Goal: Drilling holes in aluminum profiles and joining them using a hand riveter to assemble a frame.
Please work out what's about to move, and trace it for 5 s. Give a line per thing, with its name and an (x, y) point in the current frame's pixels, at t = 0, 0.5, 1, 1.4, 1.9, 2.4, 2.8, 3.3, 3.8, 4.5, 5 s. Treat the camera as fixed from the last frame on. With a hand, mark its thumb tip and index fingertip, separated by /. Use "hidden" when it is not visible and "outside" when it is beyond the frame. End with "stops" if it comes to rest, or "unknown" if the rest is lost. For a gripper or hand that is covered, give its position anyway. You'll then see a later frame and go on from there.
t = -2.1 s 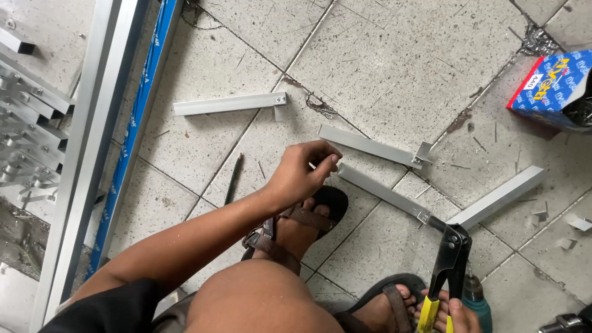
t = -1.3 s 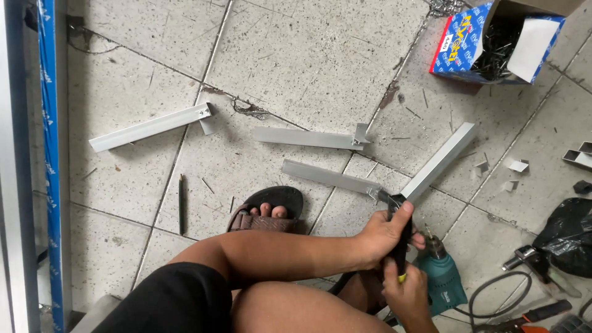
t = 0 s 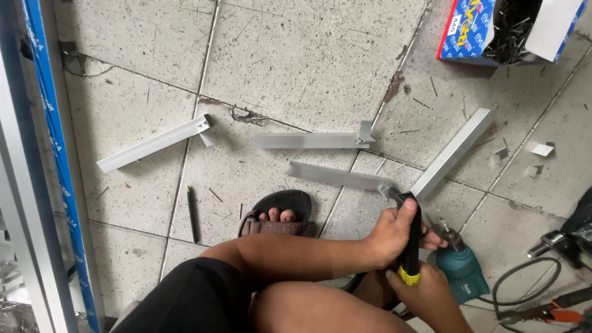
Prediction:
black hand riveter with yellow grips: (411, 236) (410, 238) (461, 268) (552, 212) (502, 171) (504, 179) stops
short square aluminum tube with bracket: (338, 177) (338, 179) (318, 203) (334, 213) (471, 252) (504, 258) (513, 239) (534, 237) (514, 256) (347, 194) (346, 183)
left hand: (411, 199)/(420, 232) (410, 200)/(418, 232) (474, 256)/(459, 250) (323, 226)/(348, 212) (439, 236)/(428, 234) (471, 245)/(465, 238) (505, 229)/(494, 222) (491, 280)/(520, 228) (469, 287)/(514, 264) (370, 200)/(373, 196) (372, 190)/(372, 189)
right hand: (391, 278)/(402, 281) (390, 273)/(398, 277) (454, 330)/(444, 316) (514, 234)/(523, 242) (494, 212)/(499, 214) (481, 269)/(490, 227) (507, 216)/(500, 207) (508, 219)/(502, 205) (504, 215)/(478, 183) (375, 206)/(381, 190) (376, 195)/(380, 185)

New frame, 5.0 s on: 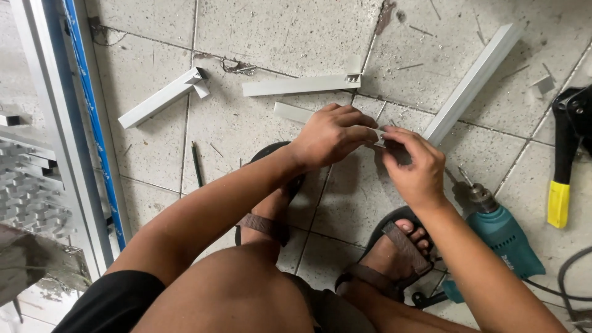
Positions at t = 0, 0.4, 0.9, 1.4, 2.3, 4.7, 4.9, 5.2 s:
short square aluminum tube with bracket: (328, 125) (327, 123) (327, 123) (330, 127) (326, 125) (319, 128) (321, 126) (322, 138)
teal electric drill: (503, 242) (503, 242) (503, 242) (503, 242) (503, 242) hidden (470, 248) (433, 246)
left hand: (370, 138)/(372, 138) (372, 134)/(366, 141) (373, 137)/(364, 141) (369, 144)/(364, 138) (376, 146)/(371, 128) (365, 147)/(366, 150) (362, 145)/(368, 148) (352, 167)/(369, 160)

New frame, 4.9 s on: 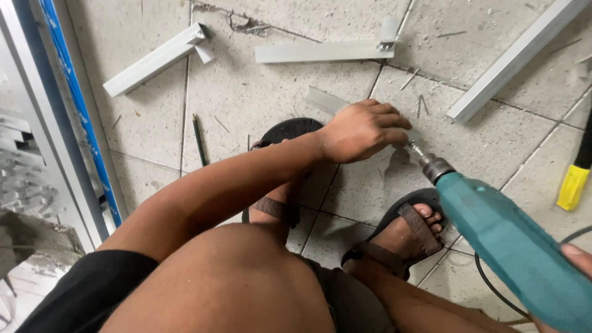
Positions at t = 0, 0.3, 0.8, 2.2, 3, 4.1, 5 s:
black hand riveter with yellow grips: (581, 166) (581, 166) (581, 166) (581, 166) (581, 166) (363, 156) (436, 174)
short square aluminum tube with bracket: (358, 116) (353, 130) (353, 125) (357, 126) (386, 71) stops
teal electric drill: (509, 248) (486, 249) (475, 244) (505, 249) (539, 219) stops
left hand: (401, 137)/(404, 138) (382, 159)/(400, 150) (392, 146)/(396, 147) (385, 149)/(401, 147) (399, 171)/(416, 152) (390, 176)/(409, 148) (447, 192)/(456, 164)
right hand: (518, 320)/(560, 246) (512, 311)/(490, 267) (500, 314)/(483, 269) (553, 269)/(542, 263) (585, 201)/(568, 206) outside (555, 164)/(563, 141)

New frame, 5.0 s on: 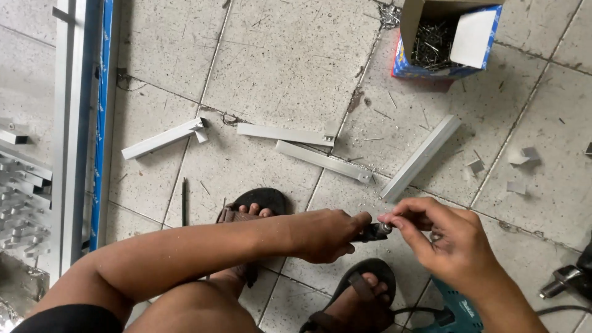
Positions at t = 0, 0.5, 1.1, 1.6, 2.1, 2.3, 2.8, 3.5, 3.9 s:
black hand riveter with yellow grips: (338, 235) (352, 217) (403, 243) (405, 248) (403, 242) (398, 237) (393, 247) (382, 250) (380, 258)
short square aluminum tube with bracket: (324, 162) (324, 162) (324, 162) (313, 174) (309, 170) (305, 168) (302, 167) (299, 167) (294, 169)
small metal blind rivet: (387, 226) (389, 192) hidden hidden hidden hidden hidden hidden hidden
left hand: (347, 252)/(355, 231) (373, 234)/(377, 203) (365, 233)/(380, 202) (349, 195)/(351, 178) (343, 190)/(350, 178) (334, 200)/(349, 172) (362, 239)/(379, 229) (353, 232)/(367, 228) (351, 236)/(364, 232)
right hand: (395, 230)/(393, 213) (384, 276)/(413, 182) (377, 298)/(368, 263) (397, 292)/(382, 284) (399, 269)/(384, 273) (387, 265)/(384, 293) (378, 266)/(388, 297) (372, 283)/(384, 294) (373, 319)/(385, 313)

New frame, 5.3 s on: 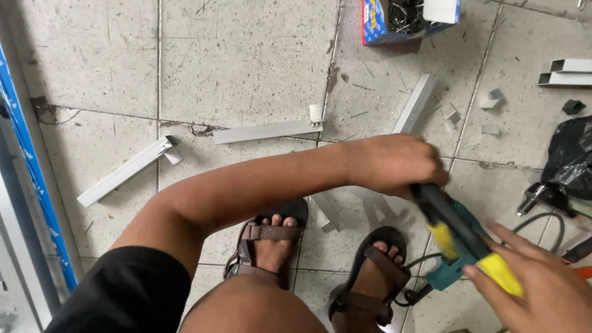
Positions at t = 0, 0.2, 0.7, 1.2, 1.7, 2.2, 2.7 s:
black hand riveter with yellow grips: (450, 225) (488, 229) (420, 216) (430, 214) stops
short square aluminum tube with bracket: (319, 199) (319, 199) (318, 177) (324, 170) (323, 167) (325, 170) (323, 175)
left hand: (420, 198)/(421, 190) (384, 204)/(435, 156) (340, 187)/(333, 176) (340, 173)/(331, 164) (341, 183)/(333, 164) (346, 183)/(338, 168) (347, 187)/(349, 173)
right hand: (476, 277)/(476, 256) (509, 292)/(512, 286) (430, 253)/(435, 244) (421, 217)/(421, 212) (414, 217)/(414, 212) (361, 192)/(362, 185) (487, 226)/(507, 224)

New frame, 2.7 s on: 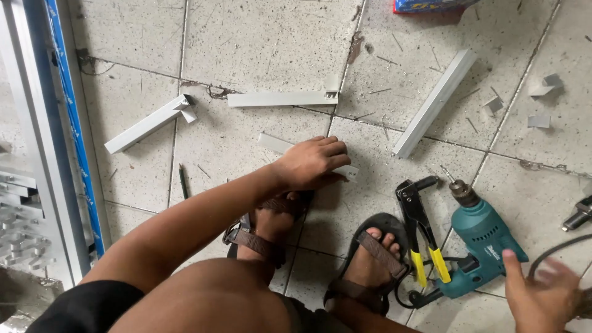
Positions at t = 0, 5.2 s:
short square aluminum tube with bracket: (308, 156) (293, 165)
teal electric drill: (486, 239) (560, 242)
left hand: (341, 176)/(346, 161) (332, 173)/(326, 160)
right hand: (509, 252)/(537, 255) outside/(564, 251)

